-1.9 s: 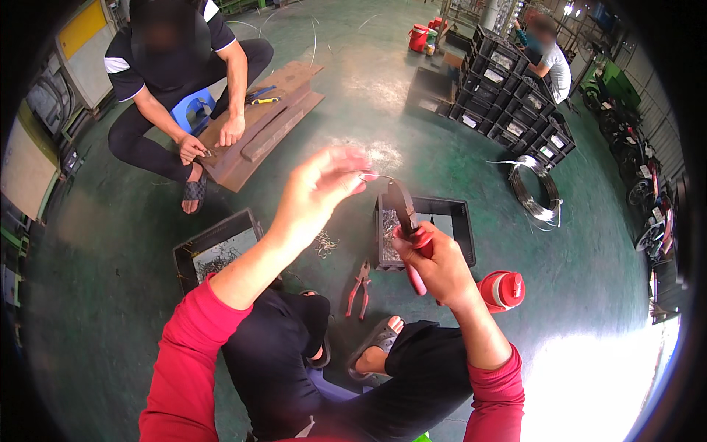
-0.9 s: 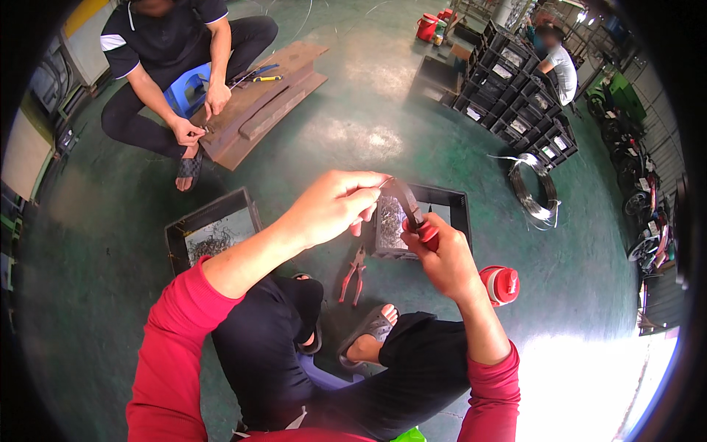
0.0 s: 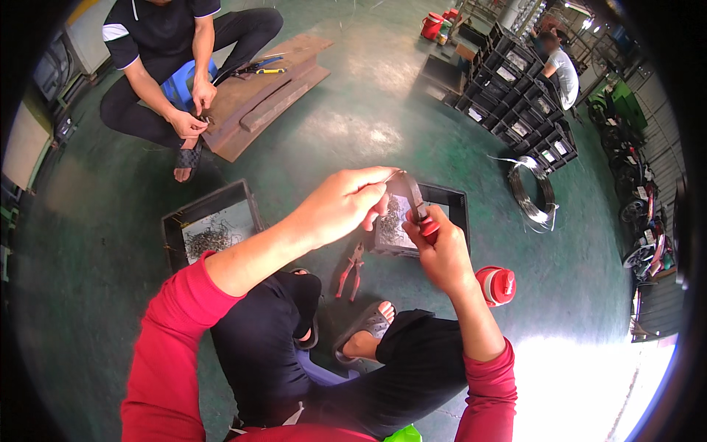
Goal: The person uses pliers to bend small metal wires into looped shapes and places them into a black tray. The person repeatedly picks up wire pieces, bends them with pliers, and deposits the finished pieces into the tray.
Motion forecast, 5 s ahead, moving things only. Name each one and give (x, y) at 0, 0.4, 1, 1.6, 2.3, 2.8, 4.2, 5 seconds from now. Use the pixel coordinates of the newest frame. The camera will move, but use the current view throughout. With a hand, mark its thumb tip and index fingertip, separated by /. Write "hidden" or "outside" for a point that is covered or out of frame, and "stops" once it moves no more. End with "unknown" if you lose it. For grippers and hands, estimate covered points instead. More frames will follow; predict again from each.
large red-handled pliers: (425, 223) (434, 226) (420, 223) (418, 228) (441, 232) (432, 234) (421, 242) (424, 238)
small bent metal wire: (398, 173) (374, 158) (325, 257) (327, 255) hidden hidden hidden hidden
left hand: (384, 186)/(399, 176) (361, 170)/(360, 169) (321, 257)/(318, 256) (327, 259)/(324, 254) (318, 206)/(318, 205) (326, 226)/(325, 222) (375, 186)/(389, 183) (369, 172)/(375, 171)
right hand: (406, 226)/(416, 220) (420, 235)/(421, 227) (410, 228)/(415, 226) (408, 231)/(411, 232) (433, 232)/(430, 230) (423, 234)/(422, 234) (404, 259)/(403, 251) (408, 253)/(411, 244)

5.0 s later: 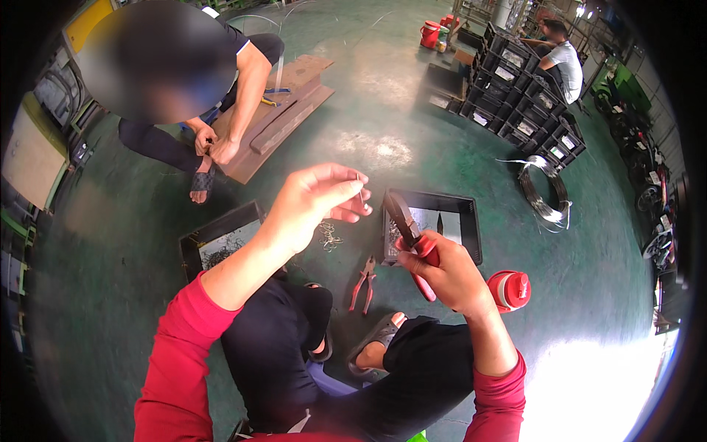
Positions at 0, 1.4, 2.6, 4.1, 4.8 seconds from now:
small bent metal wire: (362, 194) (382, 193) (386, 201) (397, 208) (369, 168)
left hand: (355, 182)/(362, 181) (379, 210)/(385, 195) (377, 203)/(404, 205) (378, 217)/(395, 208) (367, 166)/(370, 168)
right hand: (402, 258)/(407, 249) (402, 256)/(409, 249) (403, 262)/(407, 257) (410, 251)/(422, 243) (391, 251)/(387, 250)

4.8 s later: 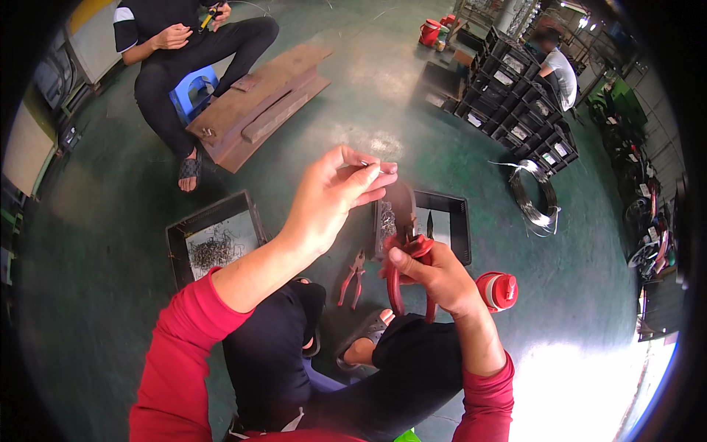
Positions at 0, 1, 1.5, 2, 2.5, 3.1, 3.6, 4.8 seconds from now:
small bent metal wire: (376, 167) (384, 188) (385, 189) (384, 192) (381, 193) (383, 185) (380, 190) (385, 193)
left hand: (373, 165)/(375, 167) (372, 195)/(374, 197) (376, 196)/(375, 195) (376, 198)/(374, 199) (372, 200)/(371, 202) (366, 174)/(369, 195) (372, 199)/(367, 209) (374, 190)/(367, 231)
right hand: (392, 252)/(385, 250) (405, 250)/(414, 244) (399, 246)/(410, 241) (398, 248)/(411, 245) (395, 256)/(404, 247) (401, 245)/(412, 247) (392, 253)/(397, 256) (404, 246)/(421, 238)

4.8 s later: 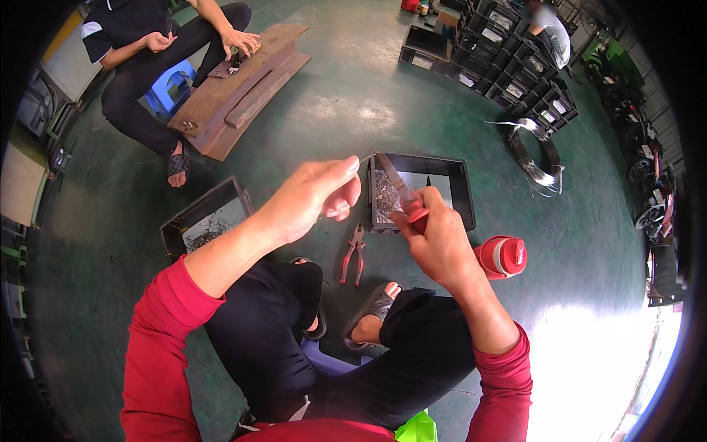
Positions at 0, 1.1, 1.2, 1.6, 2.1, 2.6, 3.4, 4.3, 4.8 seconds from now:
large red-handled pliers: (412, 209) (409, 222) (411, 222) (407, 222) (399, 219) (412, 216) (398, 219) (413, 217) (397, 217)
small bent metal wire: (367, 158) (365, 171) (365, 170) (363, 163) (360, 153) (368, 152) (361, 168) (366, 175) (368, 179)
left hand: (352, 156)/(349, 202) (355, 183)/(352, 181) (353, 184)/(355, 175) (345, 168)/(347, 159) (340, 150)/(344, 150) (339, 148)/(352, 147) (352, 168)/(373, 165) (384, 198)/(378, 186) (366, 186)/(376, 183)
right hand: (396, 216)/(415, 204) (391, 234)/(395, 243) (392, 234)/(395, 244) (395, 230)/(383, 236) (393, 224)/(375, 238) (396, 222)/(389, 234) (381, 233)/(386, 231) (386, 224)/(402, 212) (386, 224)/(398, 208)

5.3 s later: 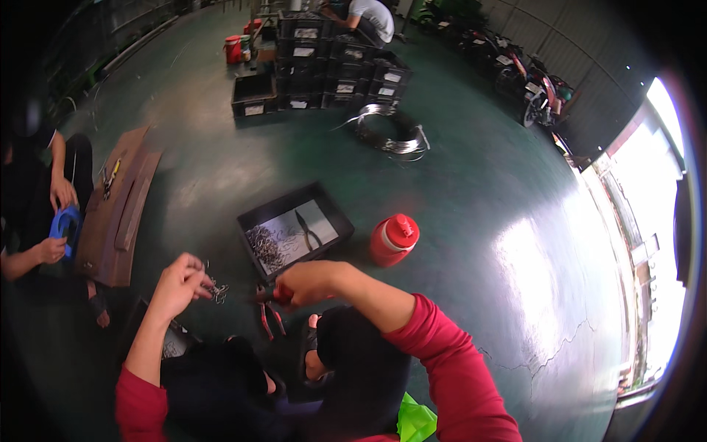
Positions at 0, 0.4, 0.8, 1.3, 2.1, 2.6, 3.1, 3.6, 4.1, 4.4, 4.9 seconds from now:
large red-handled pliers: (281, 295) (288, 309) (280, 303) (270, 298) (343, 301) (334, 298) (281, 267) (246, 231) (242, 266) (244, 266) (254, 260)
small bent metal wire: hidden hidden hidden hidden hidden hidden (182, 256) (165, 236) (188, 246) (189, 249) (203, 246)
left hand: (202, 275)/(204, 269) (256, 206)/(252, 197) (210, 258)/(212, 255) (171, 263)/(175, 258) (220, 293)/(214, 292) (212, 297)/(210, 299) (179, 264)/(182, 263) (171, 242)/(177, 238) (178, 258)/(190, 243) (183, 260)/(192, 246) (210, 265)/(203, 241)
right hand: (290, 314)/(285, 304) (307, 324)/(300, 313) (298, 312)/(292, 309) (287, 306)/(281, 303) (355, 301)/(343, 293) (344, 298)/(334, 289) (281, 284)/(289, 278) (234, 246)/(240, 248) (231, 284)/(240, 281) (234, 285)/(242, 281) (240, 281)/(247, 267)

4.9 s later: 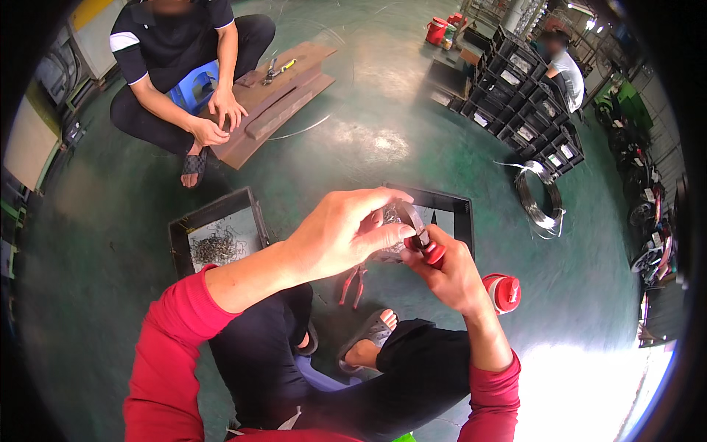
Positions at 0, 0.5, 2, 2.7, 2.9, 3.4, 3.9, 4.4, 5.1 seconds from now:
large red-handled pliers: (428, 248) (428, 246) (416, 238) (416, 241) (416, 241) (424, 238) (424, 245) (420, 247) (427, 243)
small bent metal wire: (395, 203) hidden (381, 165) (400, 170) (399, 166) (393, 173) (395, 188) (394, 196) (402, 199)
left hand: (405, 230)/(408, 201) (411, 231)/(405, 209) (365, 159)/(368, 155) (377, 182)/(385, 176) (373, 177)/(383, 172) (374, 176)/(386, 167) (381, 197)/(397, 188) (378, 199)/(394, 195) (383, 212)/(401, 201)
right hand: (403, 257)/(414, 248) (401, 247)/(416, 240) (397, 250)/(392, 252) (397, 249)/(383, 258) (397, 250)/(383, 255) (401, 247)/(400, 248) (403, 250)/(410, 247) (398, 258)/(405, 256) (401, 249)/(413, 245)

